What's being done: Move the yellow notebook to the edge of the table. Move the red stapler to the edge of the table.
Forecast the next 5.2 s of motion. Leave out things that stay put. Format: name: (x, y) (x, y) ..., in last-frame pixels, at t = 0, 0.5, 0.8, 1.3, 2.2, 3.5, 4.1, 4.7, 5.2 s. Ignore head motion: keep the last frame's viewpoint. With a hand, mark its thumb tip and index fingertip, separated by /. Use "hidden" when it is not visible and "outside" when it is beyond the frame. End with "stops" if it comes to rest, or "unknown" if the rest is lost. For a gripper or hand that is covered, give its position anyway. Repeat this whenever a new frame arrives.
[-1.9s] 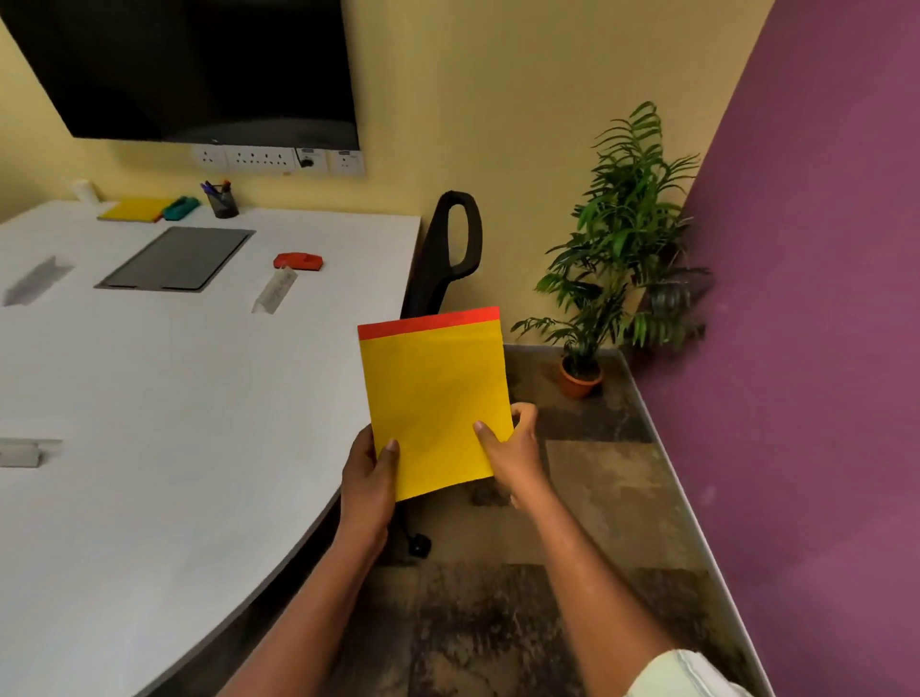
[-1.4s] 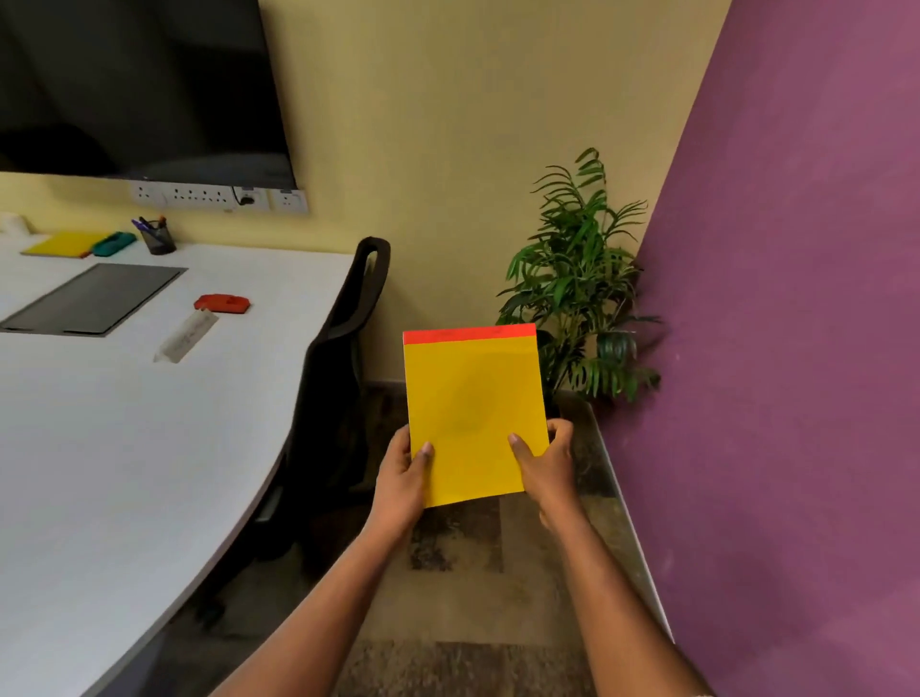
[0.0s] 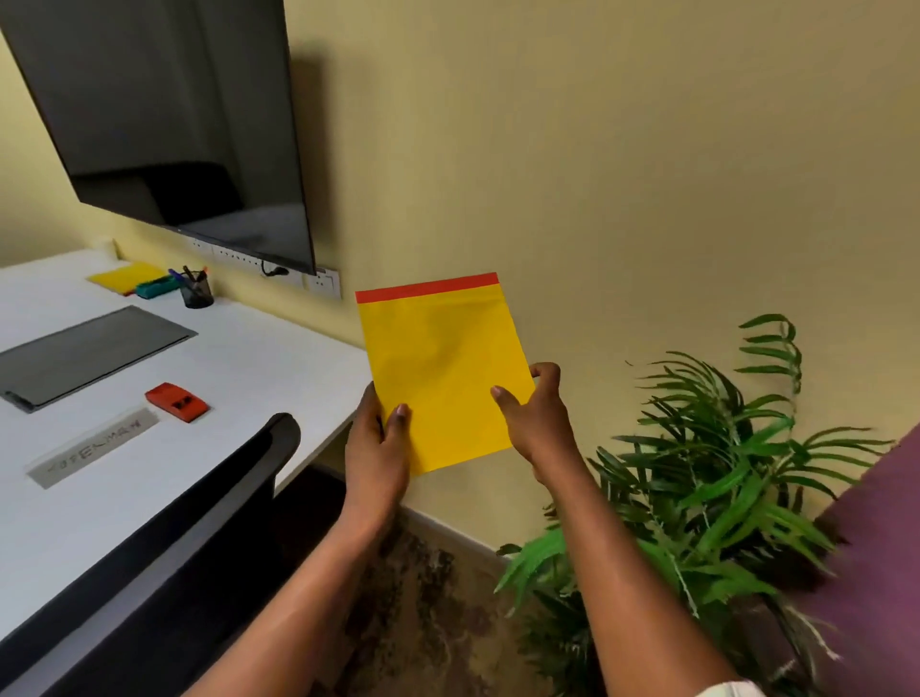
yellow notebook with red binding: (447, 371) (411, 305) (381, 314) (344, 336) (273, 335) (254, 331) stops
left hand: (398, 402)/(392, 370) (389, 328)/(370, 315) (361, 333)/(344, 332) (328, 350)/(315, 355) (266, 346)/(251, 347) (239, 338)/(234, 340) (247, 345)/(245, 334) (251, 345)/(241, 346) (199, 338)/(192, 344)
right hand: (498, 385)/(526, 372) (455, 305)/(471, 291) (418, 309)/(434, 298) (373, 326)/(385, 316) (303, 326)/(307, 318) (284, 331)/(286, 322) (290, 329)/(292, 320) (289, 332)/(294, 327) (231, 347)/(235, 341)

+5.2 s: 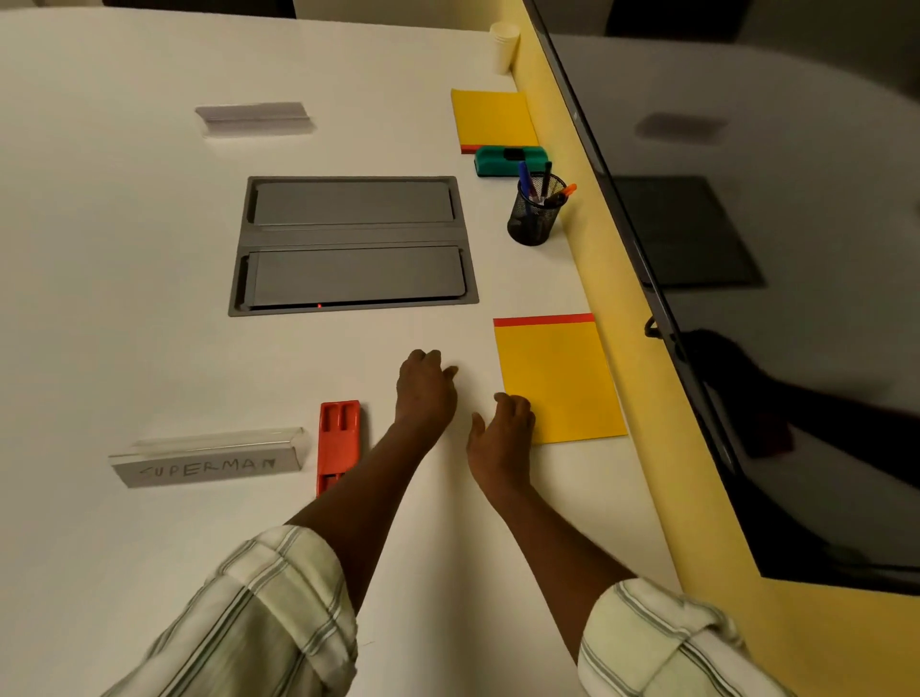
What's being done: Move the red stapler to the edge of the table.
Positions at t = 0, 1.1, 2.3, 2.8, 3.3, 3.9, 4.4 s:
red stapler: (338, 447) (368, 431) (541, 271) (545, 275) stops
left hand: (447, 367)/(436, 361) (356, 325)/(341, 320) (413, 293)/(397, 282) stops
right hand: (478, 414)/(497, 396) (348, 399)/(383, 370) (518, 302)/(505, 254) (522, 295)/(513, 255) (520, 302)/(516, 257) (520, 304)/(518, 258) (507, 304)/(513, 254)

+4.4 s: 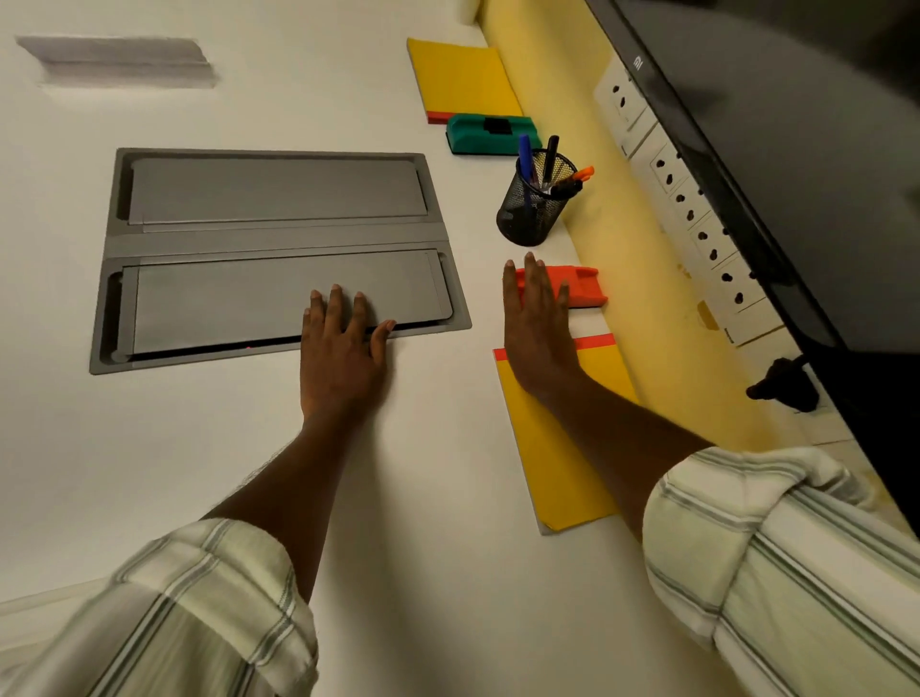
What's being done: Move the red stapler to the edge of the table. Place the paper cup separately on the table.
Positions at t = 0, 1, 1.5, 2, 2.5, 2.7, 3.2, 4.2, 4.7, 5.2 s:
left hand: (383, 323)/(354, 296) outside/(502, 646) outside unknown
right hand: (508, 329)/(517, 263) (507, 656)/(519, 563) outside outside unknown

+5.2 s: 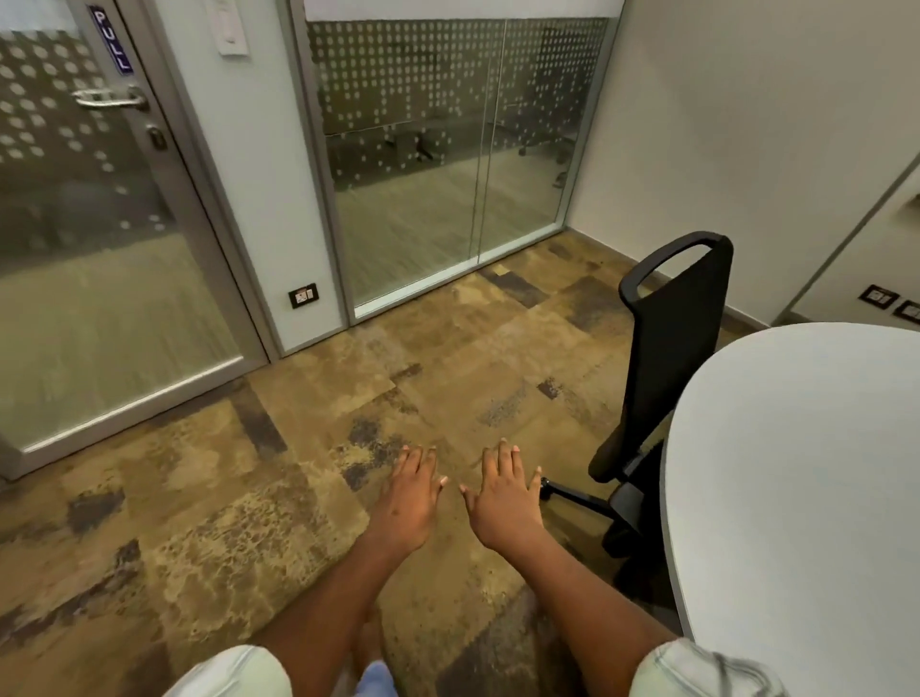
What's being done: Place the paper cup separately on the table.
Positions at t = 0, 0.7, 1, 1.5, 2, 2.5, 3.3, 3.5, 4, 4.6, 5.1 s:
left hand: (443, 470)/(430, 444) (480, 278)/(481, 266) (508, 238)/(511, 230) (563, 202)/(568, 197) (645, 163)/(651, 167) (743, 153)/(749, 156) (901, 164)/(918, 170) outside outside outside outside
right hand: (465, 481)/(492, 444) (487, 281)/(514, 272) (517, 244)/(540, 237) (574, 209)/(597, 209) (656, 180)/(680, 181) (742, 172)/(767, 174) (911, 180)/outside outside outside outside outside

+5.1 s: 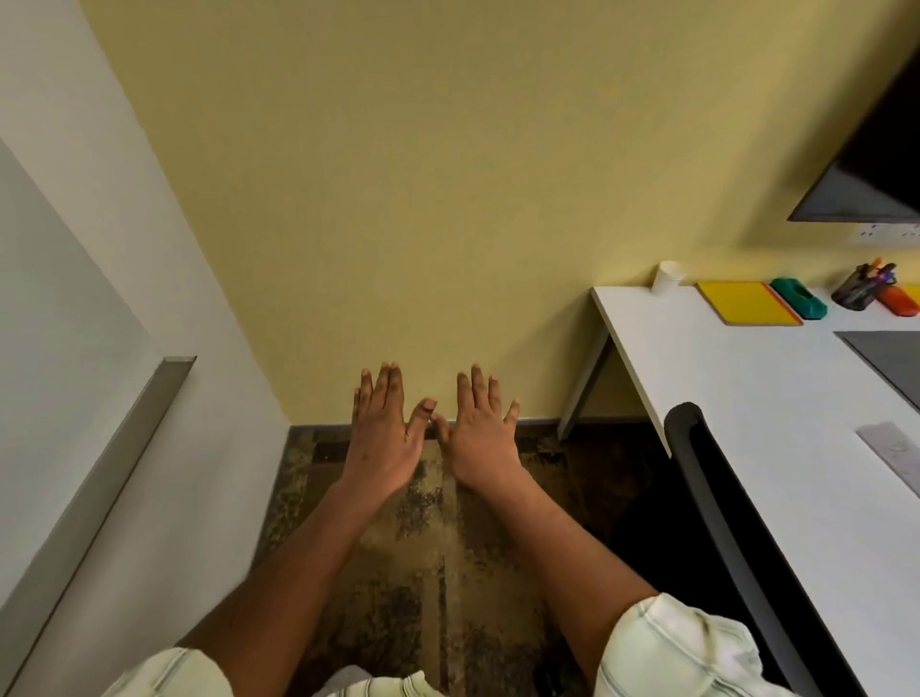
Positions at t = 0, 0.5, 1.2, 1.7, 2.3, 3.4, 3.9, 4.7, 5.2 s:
stack of white paper cups: (667, 277) (667, 277) (667, 277) (667, 277) (666, 282) (680, 247) (673, 198) (691, 243) (838, 463)
white paper cup: hidden hidden (673, 266) (673, 266) (676, 266) (688, 230) (677, 179) (690, 217) (847, 432)
left hand: (430, 397)/(393, 358) (517, 271)/(506, 259) (610, 233)/(609, 235) (644, 254)/(641, 252) (661, 286)/(657, 274) (677, 256)/(683, 229) (672, 207)/(677, 171) (676, 253)/(711, 204) (821, 498)/(909, 423)
right hand: (439, 405)/(467, 367) (521, 291)/(551, 276) (621, 252)/(652, 251) (666, 266)/(700, 267) (667, 281)/(700, 272) (675, 246)/(698, 236) (659, 180)/(689, 181) (646, 198)/(722, 214) (764, 395)/outside

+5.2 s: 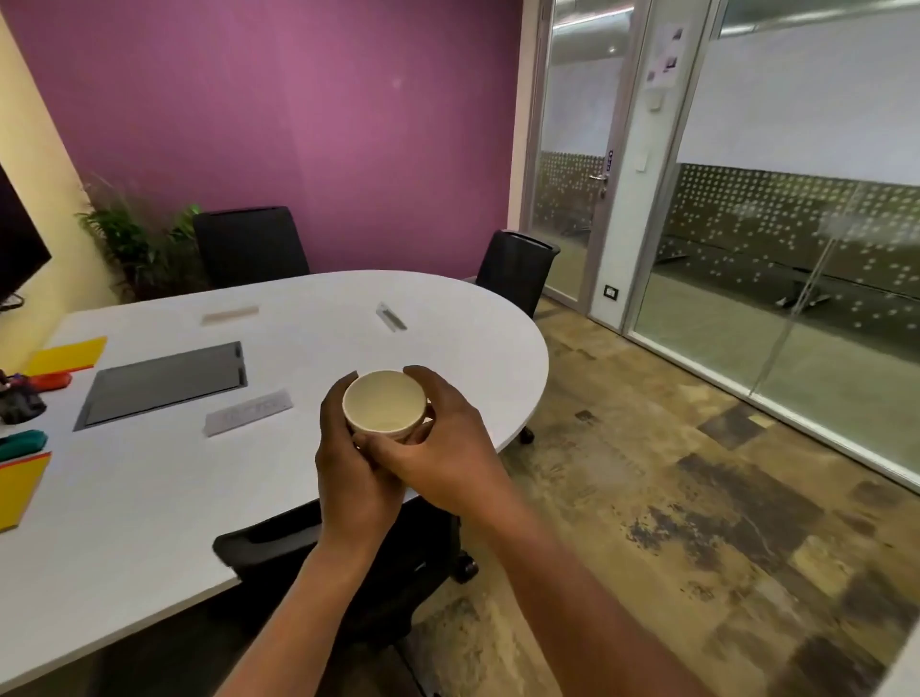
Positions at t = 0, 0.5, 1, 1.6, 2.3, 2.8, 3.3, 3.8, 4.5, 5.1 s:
stack of white paper cups: (387, 415) (530, 357) (523, 327) (555, 294) (498, 277) (421, 303) (372, 314) (345, 330) (332, 337) (363, 316)
white paper cup: (384, 402) (529, 347) (521, 321) (553, 288) (496, 274) (430, 260) (339, 280) (308, 351) (309, 375) (336, 333)
left hand: (420, 424)/(372, 378) (558, 363)/(510, 333) (544, 329)/(508, 311) (560, 304)/(540, 282) (509, 283)/(485, 269) (437, 301)/(407, 290) (387, 311)/(354, 311) (359, 329)/(325, 332) (347, 338)/(312, 339) (378, 318)/(344, 317)
right hand: (367, 435)/(405, 366) (517, 367)/(532, 329) (516, 333)/(521, 304) (560, 297)/(550, 280) (501, 285)/(491, 270) (428, 266)/(421, 249) (339, 285)/(333, 267) (313, 361)/(305, 344) (318, 386)/(306, 361) (333, 332)/(327, 324)

